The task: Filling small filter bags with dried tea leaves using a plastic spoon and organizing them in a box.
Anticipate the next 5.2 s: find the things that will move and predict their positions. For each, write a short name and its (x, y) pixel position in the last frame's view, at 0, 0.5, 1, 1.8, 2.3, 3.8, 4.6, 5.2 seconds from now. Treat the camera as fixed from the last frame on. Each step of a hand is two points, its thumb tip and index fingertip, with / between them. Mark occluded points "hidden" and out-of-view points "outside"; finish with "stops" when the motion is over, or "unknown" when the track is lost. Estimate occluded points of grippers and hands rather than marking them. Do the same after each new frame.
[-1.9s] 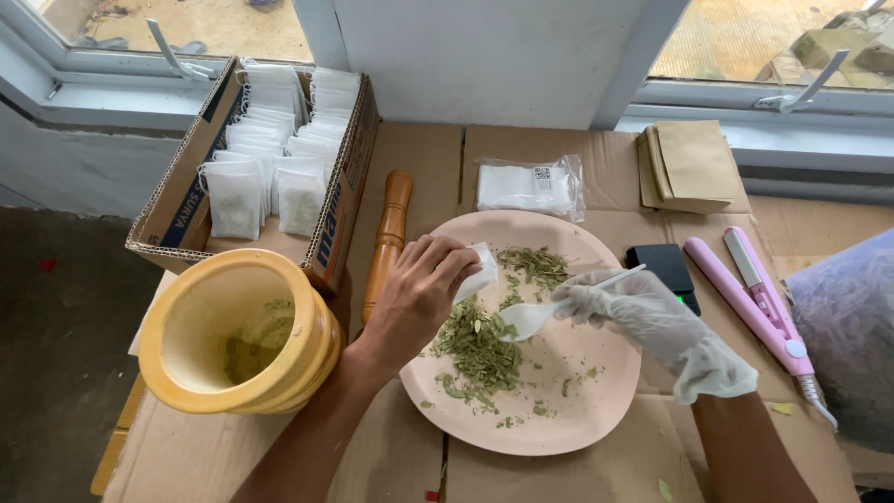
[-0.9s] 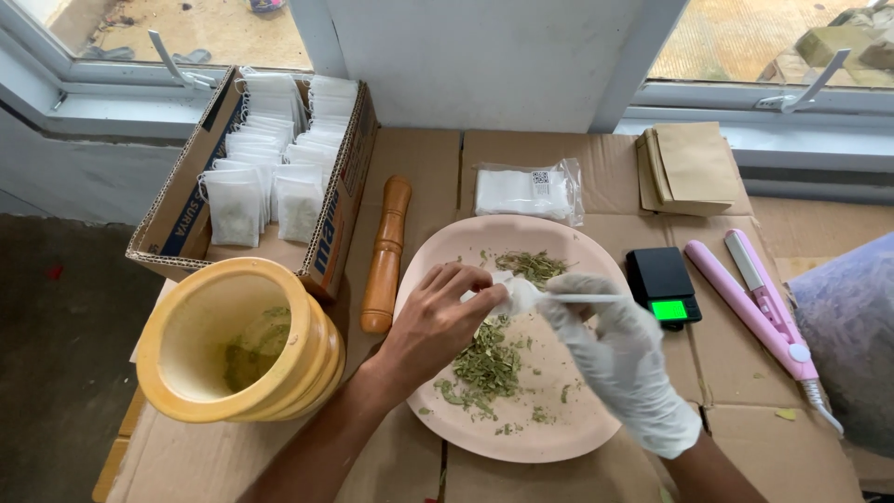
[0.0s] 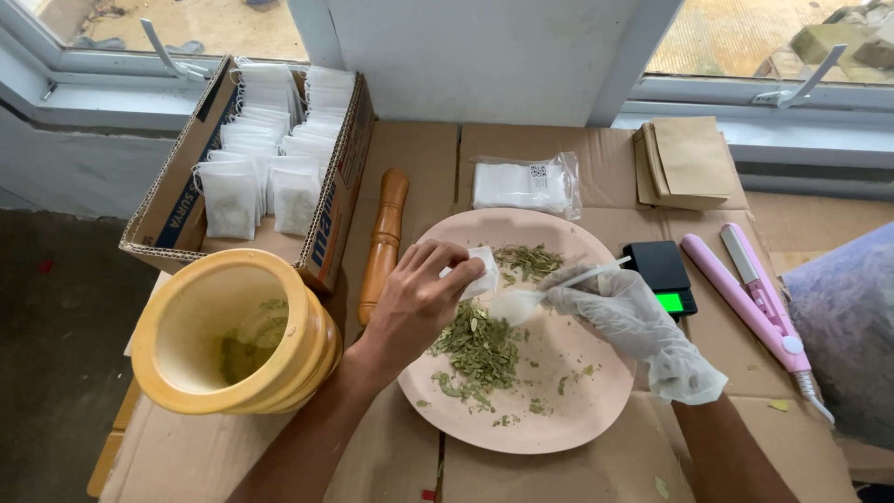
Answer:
white plastic spoon: (546, 293) (525, 323) (562, 288) (546, 289) (556, 280) (587, 277) (557, 292) (543, 303)
small white filter bag: (479, 272) (479, 273) (480, 273) (497, 288) (491, 280) (494, 294) (487, 289) (463, 271)
left hand: (467, 273)/(478, 278) (472, 269)/(477, 275) (472, 272)/(477, 275) (489, 291)/(501, 294) (494, 287)/(508, 281) (511, 319)/(514, 266) (507, 312)/(505, 253) (485, 286)/(482, 239)
right hand: (549, 282)/(553, 268) (525, 317)/(526, 313) (561, 284)/(559, 282) (540, 294)/(542, 275) (554, 287)/(549, 270) (584, 271)/(594, 259) (560, 293)/(565, 280) (541, 293)/(539, 286)

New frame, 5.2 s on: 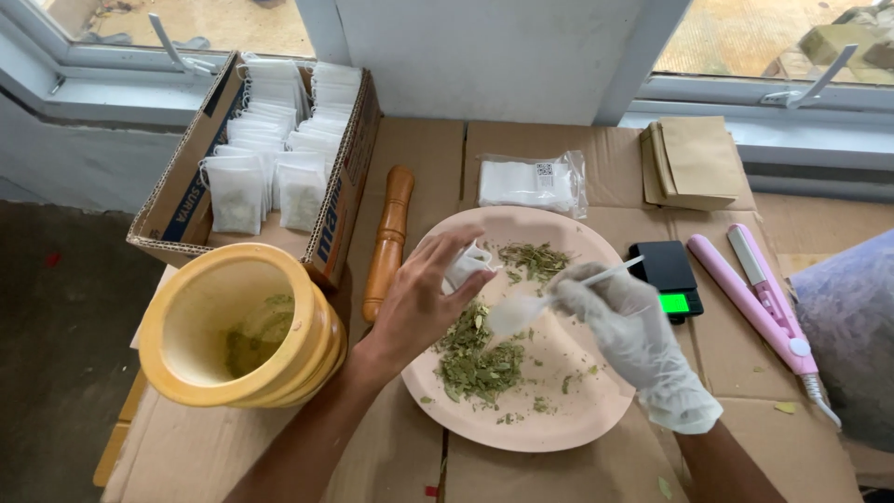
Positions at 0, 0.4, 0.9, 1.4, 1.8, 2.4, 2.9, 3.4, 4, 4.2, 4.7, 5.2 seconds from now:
white plastic spoon: (548, 300) (532, 324) (575, 332) (548, 312) (547, 302) (584, 263) (574, 270) (568, 281) (560, 291) (553, 294) (542, 284) (559, 266)
small white filter bag: (468, 268) (475, 279) (479, 282) (474, 277) (472, 278) (485, 291) (489, 296) (492, 307) (495, 309) (495, 307) (495, 287) (483, 267)
left hand: (490, 283)/(487, 236) (493, 289)/(497, 242) (496, 296)/(509, 234) (492, 291)/(490, 208) (492, 294)/(495, 250) (511, 314)/(493, 222) (514, 315)/(505, 234) (514, 316)/(515, 245) (518, 321)/(521, 243) (519, 321)/(521, 242) (517, 310)/(513, 232) (511, 318)/(493, 228)
right hand: (546, 290)/(544, 283) (529, 321)/(525, 312) (590, 303)/(584, 310) (557, 294)/(549, 294) (560, 282)/(550, 294) (616, 253)/(590, 263) (597, 259)/(578, 261) (588, 269)/(581, 266) (568, 284)/(566, 278) (558, 294)/(552, 282) (554, 289)/(541, 273) (584, 265)/(568, 254)

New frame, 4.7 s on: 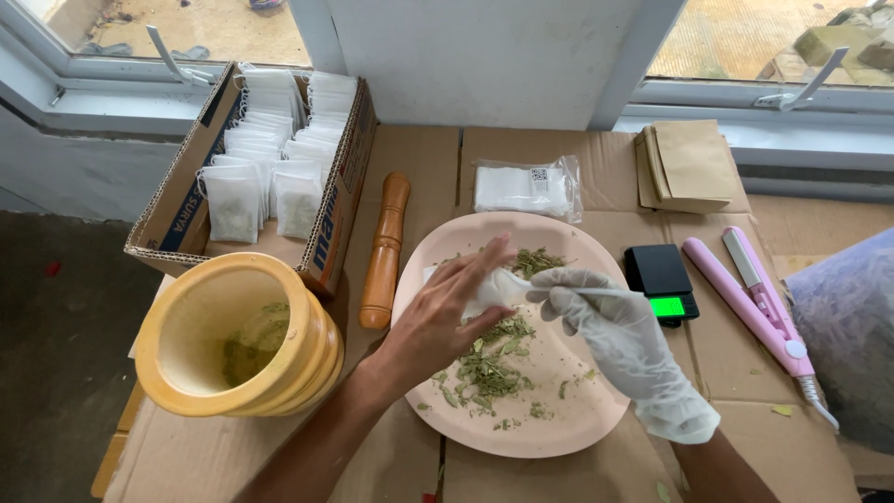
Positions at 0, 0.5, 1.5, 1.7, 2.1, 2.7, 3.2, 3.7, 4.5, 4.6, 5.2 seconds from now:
white plastic spoon: (538, 289) (555, 271) (601, 260) (586, 271) (543, 308) (536, 316) (513, 299) (503, 291) (500, 253) (492, 263) (505, 272)
small white filter bag: (490, 292) (479, 272) (487, 270) (482, 261) (486, 266) (481, 262) (476, 260) (471, 250) (460, 237) stops
left hand: (513, 315)/(508, 237) (507, 323)/(488, 234) (493, 296)/(490, 244) (488, 289)/(481, 235) (491, 290)/(485, 242) (485, 284)/(481, 239) (482, 281)/(477, 235) (478, 268)/(469, 222) (467, 253)/(452, 209) stops
right hand: (550, 294)/(537, 277) (579, 270)/(564, 259) (626, 249)/(605, 249) (585, 266)/(582, 256) (550, 302)/(543, 293) (539, 309)/(531, 303) (518, 302)/(517, 289) (506, 277)/(501, 285) (495, 247)/(491, 234) (488, 266)/(487, 259) (510, 263)/(503, 260)

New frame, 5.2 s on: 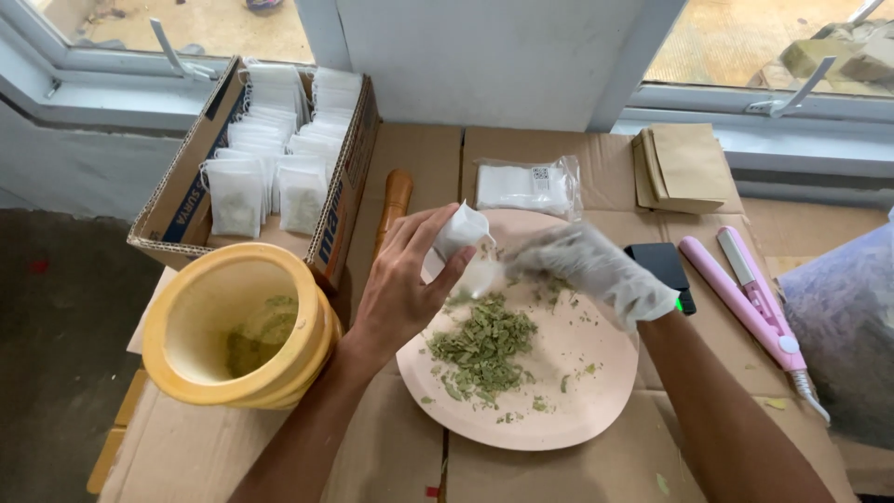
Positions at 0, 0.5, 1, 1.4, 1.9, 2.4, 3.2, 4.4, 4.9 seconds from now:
white plastic spoon: (506, 265) (513, 294) (535, 298) (573, 319) (595, 298) (599, 286) (548, 263) (576, 294) (594, 258)
small white filter bag: (460, 233) (460, 233) (473, 244) (480, 253) (490, 265) (510, 293) (513, 287) (495, 278) (506, 293)
left hand: (469, 249)/(453, 206) (469, 252)/(453, 206) (480, 263)/(468, 220) (489, 277)/(477, 226) (497, 294)/(491, 240) (515, 321)/(514, 265) (519, 315)/(517, 262) (501, 298)/(499, 253) (516, 315)/(512, 259)
right hand: (511, 256)/(504, 254) (525, 295)/(511, 290) (568, 301)/(548, 292) (622, 330)/(576, 318) (637, 285)/(600, 290) (621, 275)/(604, 278) (545, 267)/(543, 253) (588, 267)/(579, 287) (625, 232)/(609, 245)

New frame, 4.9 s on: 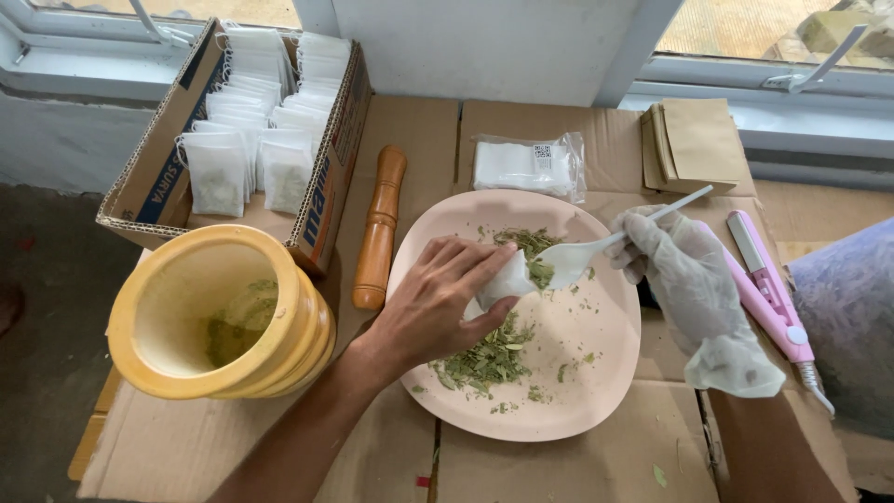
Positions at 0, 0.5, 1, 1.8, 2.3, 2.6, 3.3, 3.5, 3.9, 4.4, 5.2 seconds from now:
white plastic spoon: (601, 245) (567, 246) (563, 251) (539, 300) (606, 263) (601, 240) (562, 242) (550, 248) (556, 245) (618, 235) (588, 350)
small white filter bag: (506, 281) (506, 277) (505, 277) (490, 264) (491, 265) (503, 279) (505, 276) (504, 276) (503, 281) (501, 261) (489, 267)
left hand: (516, 304)/(514, 244) (518, 302)/(514, 244) (517, 301)/(513, 248) (496, 280)/(499, 240) (500, 283)/(496, 235) (515, 300)/(513, 247) (517, 298)/(510, 246) (521, 303)/(511, 245) (526, 316)/(512, 241) (509, 291)/(501, 234) (509, 287)/(492, 214)
right hand: (635, 217)/(617, 231) (578, 239)/(572, 235) (573, 251)/(572, 237) (557, 276)/(551, 287) (629, 241)/(613, 259) (635, 217)/(611, 228) (563, 241)/(554, 238) (552, 252)/(546, 247) (561, 252)/(553, 239) (627, 221)/(616, 233) (659, 312)/(640, 379)

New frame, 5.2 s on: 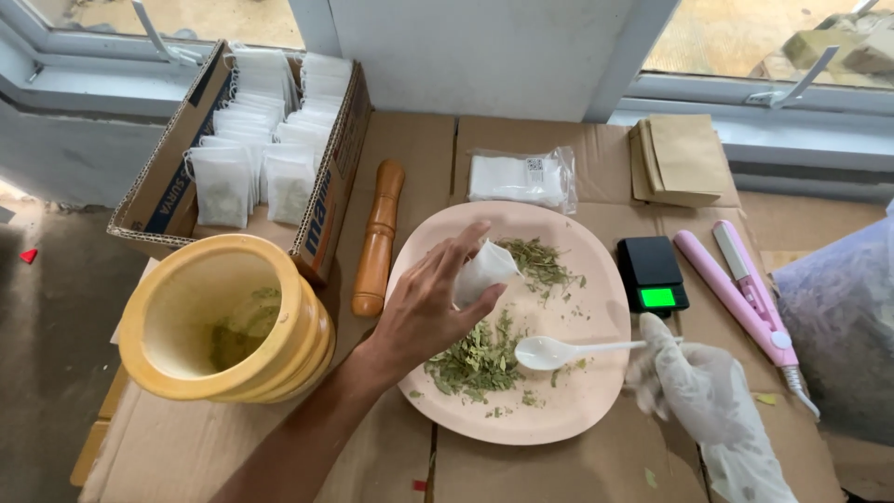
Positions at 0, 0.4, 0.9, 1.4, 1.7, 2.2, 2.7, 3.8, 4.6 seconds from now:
small white filter bag: (483, 272) (501, 282) (511, 289) (521, 282) (524, 281) (515, 284) (511, 289) (526, 289) (525, 299)
left hand: (503, 291)/(485, 221) (518, 303)/(517, 255) (503, 276)/(508, 237) (508, 281)/(510, 240) (506, 279)/(508, 245) (496, 269)/(500, 243) (503, 277)/(508, 266) (505, 283)/(509, 270) (513, 293)/(513, 289)
right hand: (648, 315)/(631, 381) (519, 347)/(531, 309) (502, 314)/(512, 291) (511, 307)/(523, 287) (504, 311)/(518, 286) (524, 290)/(525, 260) (506, 320)/(514, 295) (505, 316)/(516, 300) (526, 305)/(534, 289)

